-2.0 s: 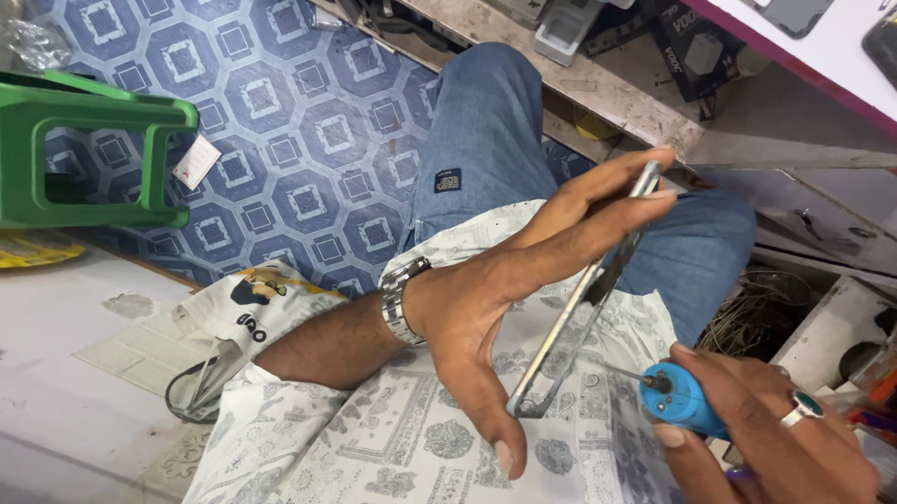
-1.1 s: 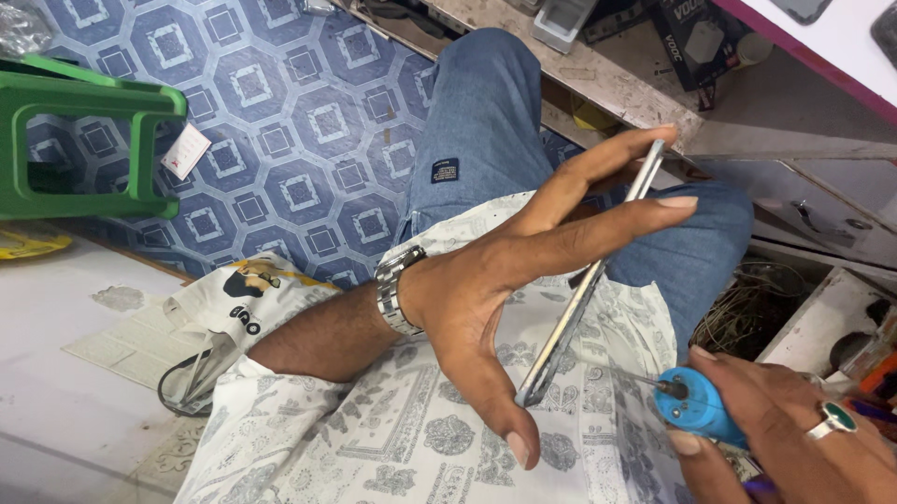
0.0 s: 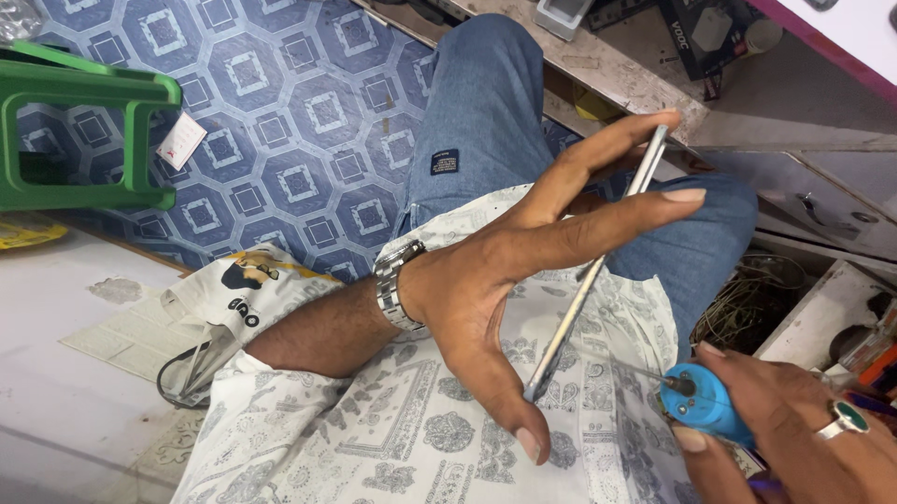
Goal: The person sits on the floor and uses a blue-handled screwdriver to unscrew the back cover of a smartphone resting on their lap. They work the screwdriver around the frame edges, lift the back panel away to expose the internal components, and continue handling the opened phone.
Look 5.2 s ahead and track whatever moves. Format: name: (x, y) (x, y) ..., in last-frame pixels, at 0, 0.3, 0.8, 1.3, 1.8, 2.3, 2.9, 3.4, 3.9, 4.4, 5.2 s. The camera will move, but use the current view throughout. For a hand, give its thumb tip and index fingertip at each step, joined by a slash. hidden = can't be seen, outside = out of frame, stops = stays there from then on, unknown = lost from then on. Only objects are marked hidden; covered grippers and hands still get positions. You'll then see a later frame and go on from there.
blue-handled electric screwdriver: (705, 400) (700, 402) (699, 405) (699, 404) (700, 406) (702, 406) (702, 405) (716, 408) (718, 410) (714, 415) (706, 422)
left hand: (520, 462)/(648, 234) (516, 458)/(636, 239) (519, 458)/(632, 239) (522, 454)/(644, 232) (523, 453)/(638, 226) (526, 452)/(649, 225) (519, 450)/(643, 226) (524, 446)/(645, 224) (528, 454)/(658, 222) (526, 450)/(629, 235) (511, 448)/(635, 242)
right hand: (688, 417)/(700, 352) (680, 420)/(695, 357) (681, 421)/(696, 362) (679, 421)/(695, 351) (676, 433)/(690, 361) (678, 432)/(700, 357) (687, 430)/(704, 357) (695, 433)/(721, 364) (700, 436)/(723, 366) (695, 440)/(726, 368) (684, 439)/(712, 367)

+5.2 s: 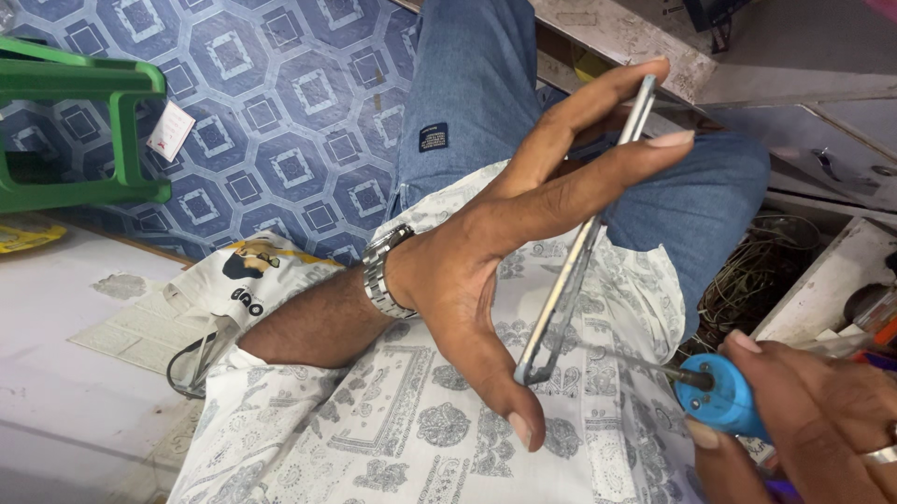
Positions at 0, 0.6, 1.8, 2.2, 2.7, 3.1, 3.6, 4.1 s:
gray smartphone frame: (587, 232) (582, 233) (589, 223) (599, 220) (597, 222) (617, 232) (679, 292) (594, 339)
blue-handled electric screwdriver: (722, 395) (714, 395) (734, 364) (717, 387) (747, 354) (729, 308) (682, 287) (684, 335)
left hand: (509, 436)/(641, 199) (504, 435)/(626, 198) (502, 439)/(636, 186) (507, 441)/(652, 177) (485, 431)/(629, 141) (517, 358)/(641, 115) (562, 441)/(699, 157) (775, 245)/(794, 197)
right hand: (697, 413)/(728, 337) (693, 421)/(716, 342) (707, 381)/(741, 318) (689, 412)/(710, 337) (726, 379)/(758, 293) (776, 314)/(723, 258) (752, 276)/(680, 228) (745, 335)/(672, 289)

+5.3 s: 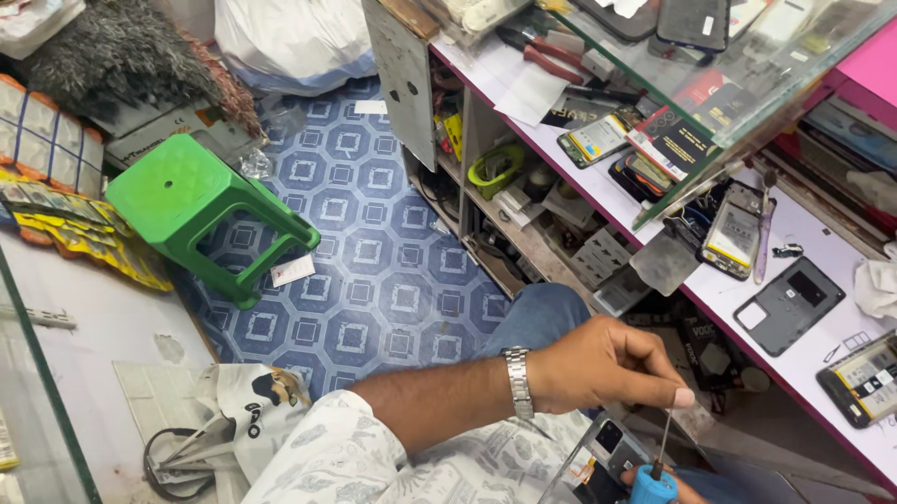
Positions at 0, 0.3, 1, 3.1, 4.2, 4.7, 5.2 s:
gray smartphone frame: (586, 476) (587, 486) (594, 468) (563, 401) (635, 426) outside outside
blue-handled electric screwdriver: (652, 490) outside outside outside hidden hidden hidden
left hand: (673, 397)/(667, 399) (680, 340)/(646, 368) (610, 417)/(645, 436) (556, 335)/(602, 357) (619, 364)/(670, 367) (616, 435)/(707, 465) (616, 437)/(712, 460)
right hand: (647, 453)/(616, 424) (665, 483)/(629, 447) (661, 496)/(635, 463) outside (701, 483)/(699, 474) outside outside

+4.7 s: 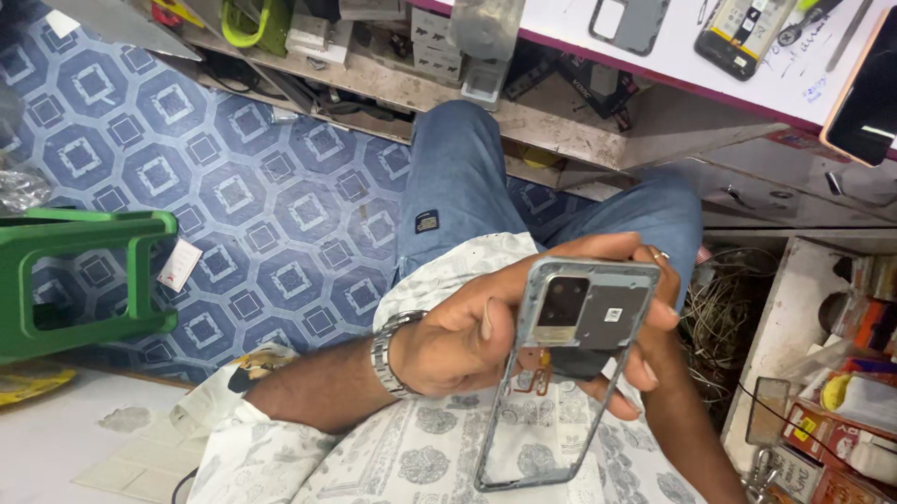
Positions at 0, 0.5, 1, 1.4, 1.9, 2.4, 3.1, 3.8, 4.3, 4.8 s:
gray smartphone frame: (561, 371) (567, 372) (565, 339) (521, 287) (445, 248) (418, 243) (561, 273) (654, 341) (646, 336) (657, 346)
small thin metal blade: hidden hidden hidden hidden outside outside (700, 95) (731, 288) (681, 296) (695, 303)
left hand: (492, 303)/(617, 241) (494, 303)/(620, 231) (492, 273)/(605, 200) (459, 211)/(544, 171) (383, 184)/(459, 156) (355, 184)/(429, 155) (502, 211)/(584, 166) (643, 316)/(677, 242) (645, 319)/(670, 254) (655, 329)/(686, 269)
right hand: (615, 256)/(605, 262) (676, 328)/(645, 288) (648, 261)/(646, 268) (603, 230)/(606, 233) (704, 7)/outside (630, 63)/(670, 5) (705, 183)/(707, 177) (705, 308)/(739, 276) (676, 327)/(706, 300) (687, 333)/(716, 308)

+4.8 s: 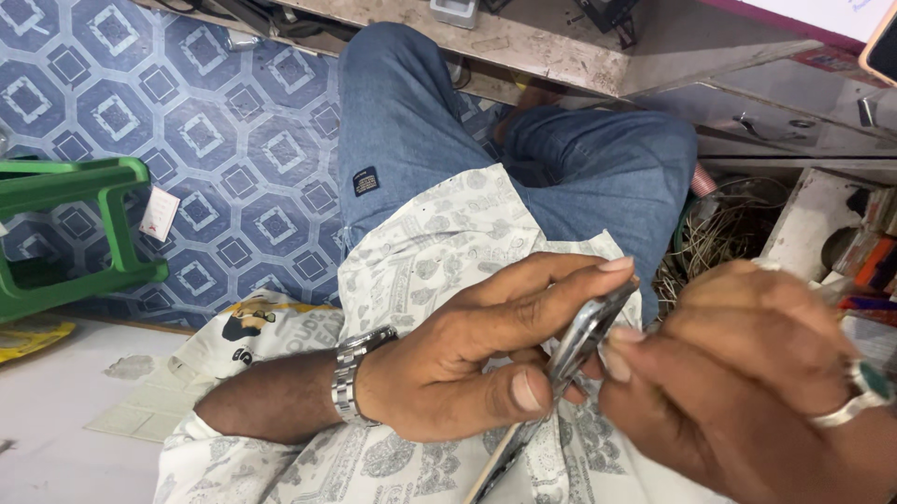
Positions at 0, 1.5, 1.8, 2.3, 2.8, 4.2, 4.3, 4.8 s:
small thin metal blade: (601, 339) (578, 374) hidden hidden hidden (580, 367) (582, 367) (570, 364)
left hand: (535, 387)/(604, 286) (533, 346)/(606, 286) (534, 338)/(603, 280) stops
right hand: (602, 358)/(628, 342) (597, 412)/(606, 398) (564, 394)/(579, 392) (586, 408)/(604, 400) (567, 385)/(577, 376) (600, 390)/(613, 387) (599, 393)/(616, 395) (573, 366)/(592, 372)

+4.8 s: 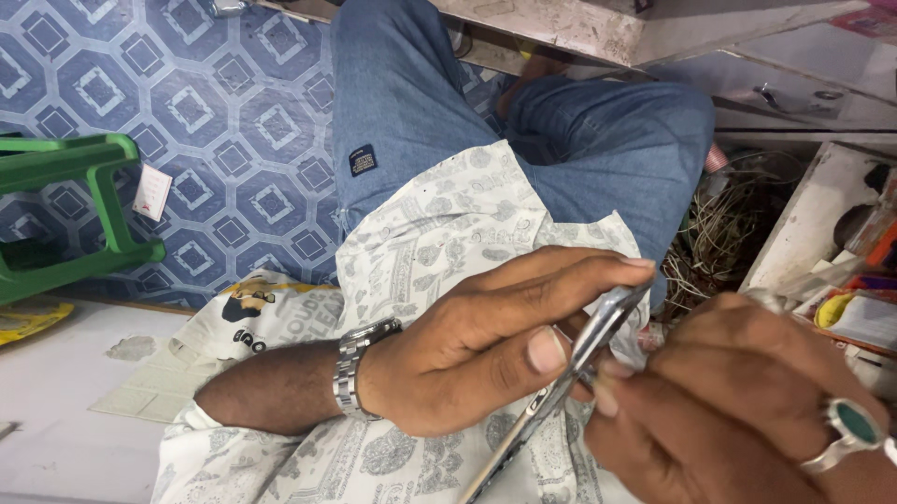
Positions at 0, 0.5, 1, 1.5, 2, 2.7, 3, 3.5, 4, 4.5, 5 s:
gray smartphone frame: (554, 393) (550, 391) (551, 390) (548, 390) (535, 390) (531, 382) (539, 366) (581, 310) (582, 301) (533, 287) (527, 298)
small thin metal blade: (589, 371) (586, 371) (584, 371) (582, 370) (564, 373) (542, 385) (543, 376) hidden hidden hidden (498, 331)
left hand: (548, 340)/(615, 275) (536, 337)/(610, 277) (540, 335)/(611, 276) (544, 337)/(607, 274) (534, 333)/(598, 271) (525, 317)/(590, 262) (520, 320)/(581, 238) (513, 344)/(576, 213) (524, 332)/(576, 205) (504, 258)/(553, 190) (511, 211)/(585, 191)
right hand: (589, 369)/(612, 378) (595, 377)/(612, 367) (601, 403)/(621, 390) (588, 392)/(614, 387) (579, 393)/(595, 395) (561, 395)/(577, 392) (566, 390)/(591, 389) (568, 402)/(591, 392) (555, 372)/(576, 363) (531, 361)/(544, 350) (514, 341)/(523, 323)

